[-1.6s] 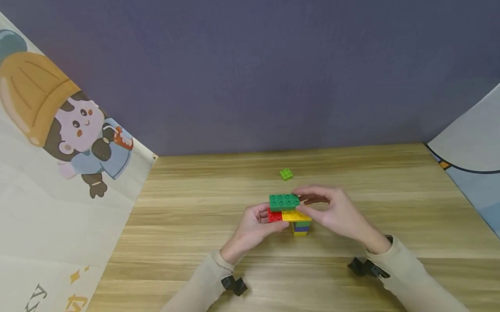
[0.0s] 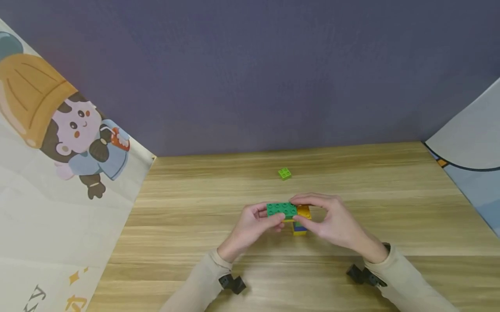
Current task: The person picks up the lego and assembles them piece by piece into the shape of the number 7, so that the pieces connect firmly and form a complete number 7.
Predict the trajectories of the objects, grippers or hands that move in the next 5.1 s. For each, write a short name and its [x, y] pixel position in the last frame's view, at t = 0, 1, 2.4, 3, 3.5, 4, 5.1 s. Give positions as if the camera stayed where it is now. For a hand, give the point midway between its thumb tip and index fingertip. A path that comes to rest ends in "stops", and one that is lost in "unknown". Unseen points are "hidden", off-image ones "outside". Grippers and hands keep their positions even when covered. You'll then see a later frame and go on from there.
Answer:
left hand: [287, 215] [288, 208] [285, 213] [286, 212] [289, 212] [289, 212] [298, 217]
right hand: [294, 213] [296, 211] [303, 217] stops

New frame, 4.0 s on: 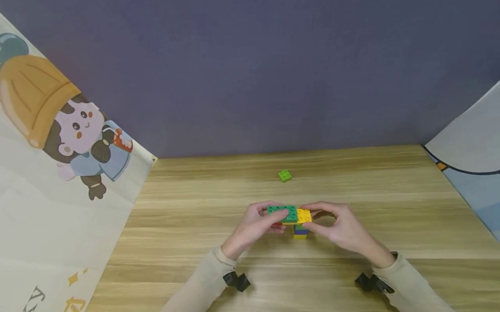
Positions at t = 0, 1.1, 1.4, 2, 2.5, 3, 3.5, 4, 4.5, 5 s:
left hand: [290, 213] [299, 217] [299, 217] [299, 223] [299, 222] [300, 216] stops
right hand: [306, 219] [306, 220] [307, 219] [307, 202] [297, 184] [294, 171] [291, 172] [289, 172] [289, 172] [293, 171]

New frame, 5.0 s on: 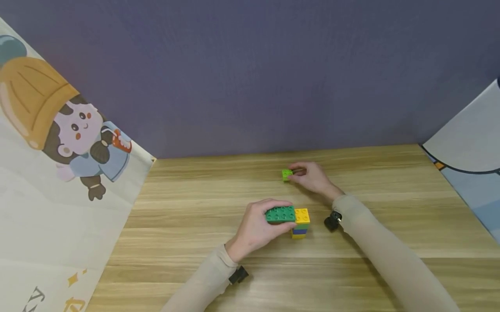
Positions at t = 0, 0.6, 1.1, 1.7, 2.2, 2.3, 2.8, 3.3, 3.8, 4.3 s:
small lime green lego brick: [287, 175] [287, 176] [287, 178] [288, 180] [290, 183] [292, 183] [294, 186] [296, 187] [300, 193] [302, 202]
right hand: [291, 172] [292, 174] [291, 177] [294, 179] [295, 183] [297, 183] [299, 185] [301, 187] [305, 192] [308, 201]

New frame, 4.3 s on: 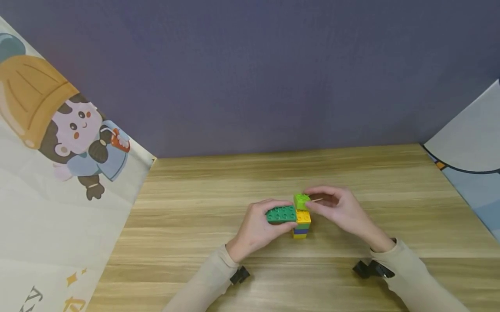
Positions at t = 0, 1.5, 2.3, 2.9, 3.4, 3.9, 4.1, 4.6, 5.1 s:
long dark green lego brick: [281, 214] [280, 219] [281, 217] [281, 218] [280, 218] [280, 217] [279, 216] [279, 210] [274, 201]
small lime green lego brick: [302, 201] [302, 218] [303, 217] [303, 217] [302, 217] [301, 215] [301, 215] [299, 208] [295, 196]
left hand: [298, 216] [297, 223] [288, 220] [279, 224] [278, 225] [277, 224] [276, 223] [275, 217] [271, 207]
right hand: [308, 200] [305, 222] [305, 223] [307, 222] [310, 226] [309, 233] [307, 232] [308, 227] [308, 223]

